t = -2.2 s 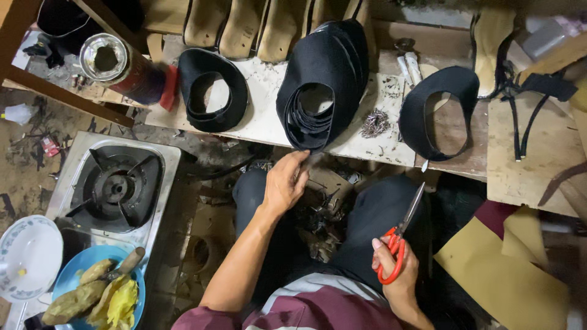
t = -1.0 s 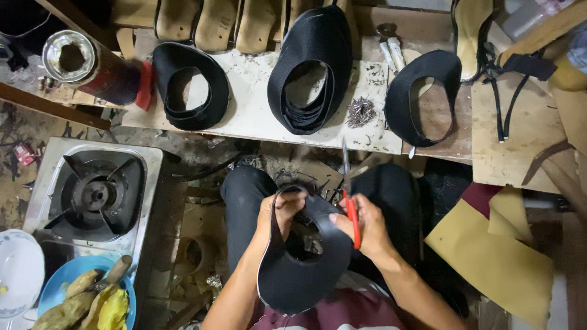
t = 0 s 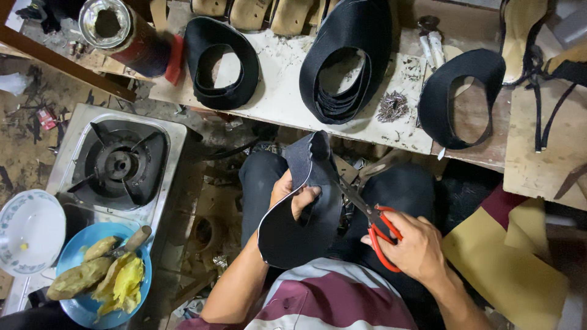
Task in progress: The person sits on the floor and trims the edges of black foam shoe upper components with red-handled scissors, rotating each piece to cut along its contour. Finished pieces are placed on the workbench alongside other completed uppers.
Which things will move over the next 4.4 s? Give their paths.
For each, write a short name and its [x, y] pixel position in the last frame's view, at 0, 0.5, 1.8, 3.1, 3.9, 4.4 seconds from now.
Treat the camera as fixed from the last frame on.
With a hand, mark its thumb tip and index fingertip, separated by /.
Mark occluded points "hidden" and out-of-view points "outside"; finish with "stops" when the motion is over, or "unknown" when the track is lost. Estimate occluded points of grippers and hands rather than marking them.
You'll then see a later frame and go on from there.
red-handled scissors: [373, 216] [386, 215] [366, 227] [357, 224] [368, 205] [370, 206]
black foam shoe upper: [301, 209] [306, 176] [309, 190] [320, 204] [301, 231] [316, 236]
left hand: [318, 191]/[319, 167] [311, 192]/[307, 170] [308, 181]/[288, 146] [321, 199]/[305, 160] [321, 195]/[323, 179] [322, 209]/[321, 186]
right hand: [367, 239]/[381, 215] [391, 241]/[400, 207] [359, 250]/[374, 227] [358, 240]/[362, 217] [358, 226]/[358, 217] [356, 225]/[365, 211]

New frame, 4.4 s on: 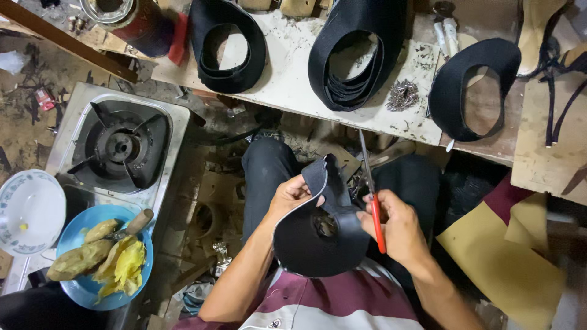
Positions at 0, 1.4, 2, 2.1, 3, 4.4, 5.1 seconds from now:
red-handled scissors: [373, 197] [373, 218] [372, 215] [372, 215] [381, 205] [371, 218] [380, 198]
black foam shoe upper: [319, 225] [309, 221] [311, 228] [315, 228] [295, 189] [323, 182] [339, 231]
left hand: [325, 198]/[325, 175] [320, 198]/[313, 169] [320, 201]/[317, 177] [322, 203]/[317, 177] [313, 198]/[317, 169] [315, 182]/[310, 157] [330, 235]/[340, 225]
right hand: [359, 215]/[368, 202] [367, 244]/[378, 218] [369, 236]/[376, 220] [370, 235]/[378, 222] [377, 229]/[395, 198] [346, 229]/[372, 206] [383, 243]/[368, 210]

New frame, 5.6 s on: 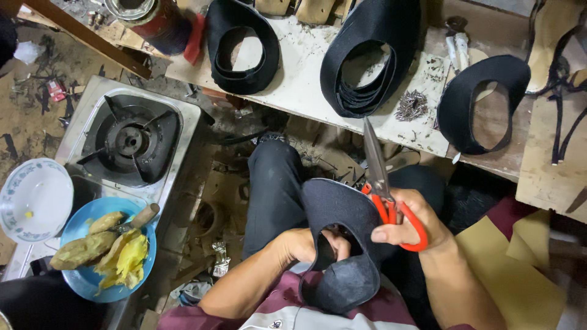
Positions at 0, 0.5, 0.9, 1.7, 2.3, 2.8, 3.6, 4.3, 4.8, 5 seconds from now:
red-handled scissors: [383, 194] [378, 181] [365, 181] [367, 223] [373, 227] [370, 222] [370, 222] [365, 220] stops
black foam shoe upper: [342, 237] [282, 174] [328, 214] [290, 224] [291, 215] [296, 220] [296, 218] [301, 223] stops
left hand: [337, 272]/[337, 272] [314, 190]/[308, 188] [323, 202]/[323, 206] [308, 193]/[305, 179] [307, 192]/[296, 161] [318, 194]/[303, 165] [319, 198]/[306, 170] [322, 203]/[310, 173] [322, 201]/[307, 170] [317, 200]/[311, 171]
right hand: [381, 238]/[370, 204] [359, 201]/[367, 181] [350, 205]/[358, 190] [362, 251]/[377, 221] [365, 252]/[386, 226] [364, 245]/[383, 222] [368, 243]/[382, 223] [357, 245]/[377, 220] [358, 244]/[375, 225] [360, 240]/[376, 222]

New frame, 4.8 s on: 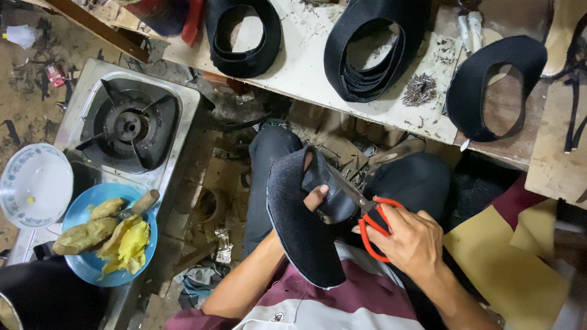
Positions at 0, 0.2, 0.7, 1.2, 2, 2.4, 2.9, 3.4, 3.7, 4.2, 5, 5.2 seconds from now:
red-handled scissors: [367, 207] [369, 206] [370, 211] [370, 210] [368, 205] [375, 200] [373, 184] [387, 209] [410, 198] [407, 182] [394, 194] [397, 186]
black foam shoe upper: [305, 213] [303, 214] [298, 205] [297, 205] [299, 204] [285, 199] [288, 200] [353, 203] [395, 189] [398, 167] [353, 160] [282, 153]
left hand: [324, 189]/[309, 157] [319, 187]/[313, 158] [311, 178]/[307, 157] [311, 180]/[307, 156] [322, 190]/[313, 160] [321, 190]/[314, 160] [332, 201]/[331, 171] [306, 184]/[319, 163] [302, 179]/[310, 150] [299, 184]/[321, 173] [295, 183]/[301, 170] [270, 172]/[267, 160]
right hand: [360, 232]/[378, 213] [362, 228]/[378, 211] [361, 235]/[384, 216] [363, 235]/[382, 215] [364, 225]/[379, 208] [369, 219]/[379, 205] [354, 207]/[363, 187] [355, 239]/[356, 207] [395, 224]/[397, 189] [393, 193]/[399, 178] [384, 192]/[381, 183] [380, 201]/[376, 190]

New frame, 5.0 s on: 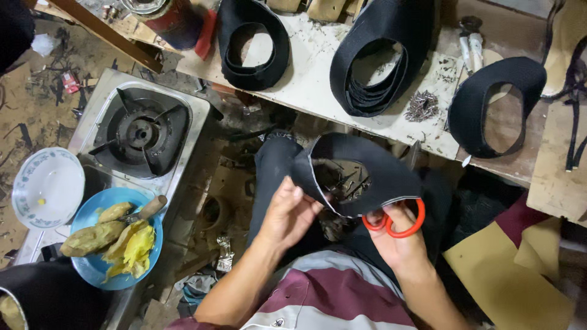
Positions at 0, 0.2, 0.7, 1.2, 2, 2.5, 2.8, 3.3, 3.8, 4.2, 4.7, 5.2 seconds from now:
red-handled scissors: [396, 207] [399, 199] [395, 212] [387, 217] [405, 190] [368, 184] [374, 183] [375, 193] [370, 235] [365, 247] [373, 237] [374, 231]
black foam shoe upper: [356, 172] [287, 164] [253, 38] [252, 44] stops
black foam shoe upper: [379, 48] [379, 48] [379, 48] [379, 48] [352, 166] [312, 234] [322, 225] [322, 217] [274, 194] [299, 206] [293, 209] [295, 212]
left hand: [299, 193]/[305, 180] [274, 181]/[272, 170] [239, 75]/[253, 64] [303, 123]/[320, 92] [348, 195]/[348, 185] [327, 225]/[333, 218] [330, 200]/[328, 198] [322, 201]/[322, 188] [316, 196]/[295, 157] [317, 196]/[314, 185] [320, 199]/[327, 197] [319, 204]/[319, 193]
right hand: [386, 204]/[384, 196] [382, 214]/[378, 202] [375, 225]/[376, 215] [368, 234]/[368, 223] [365, 207]/[382, 191] [361, 216]/[365, 189] [353, 208]/[365, 195] [357, 218]/[366, 200] [365, 259]/[383, 229] [360, 276]/[375, 247] [361, 263]/[377, 244] [364, 254]/[387, 225]

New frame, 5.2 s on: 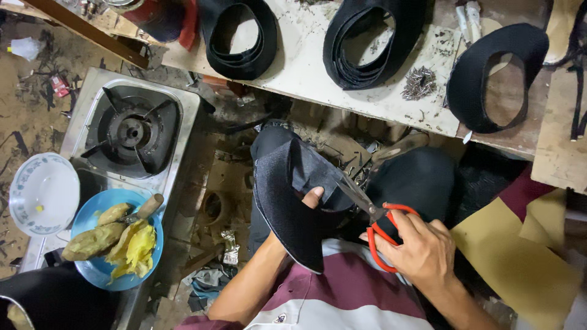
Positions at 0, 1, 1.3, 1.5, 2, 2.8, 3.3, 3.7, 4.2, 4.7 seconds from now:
red-handled scissors: [376, 215] [378, 207] [377, 206] [377, 204] [375, 207] [371, 208] [370, 206] [367, 204] stops
black foam shoe upper: [295, 202] [293, 202] [292, 202] [294, 202] [291, 203] [286, 206] [287, 206] [296, 212] stops
left hand: [320, 192]/[319, 180] [320, 192]/[308, 167] [318, 191]/[291, 155] [320, 192]/[305, 169] [318, 195]/[290, 154] [305, 186]/[305, 161] [308, 181]/[302, 161] [320, 189]/[310, 165] stops
right hand: [367, 238]/[389, 208] [373, 232]/[393, 203] [375, 232]/[395, 202] [375, 230]/[394, 199] [371, 231]/[388, 205] [366, 232]/[383, 210] [365, 232]/[382, 213] [367, 230]/[381, 206] [368, 227]/[381, 208] [369, 222]/[378, 207]

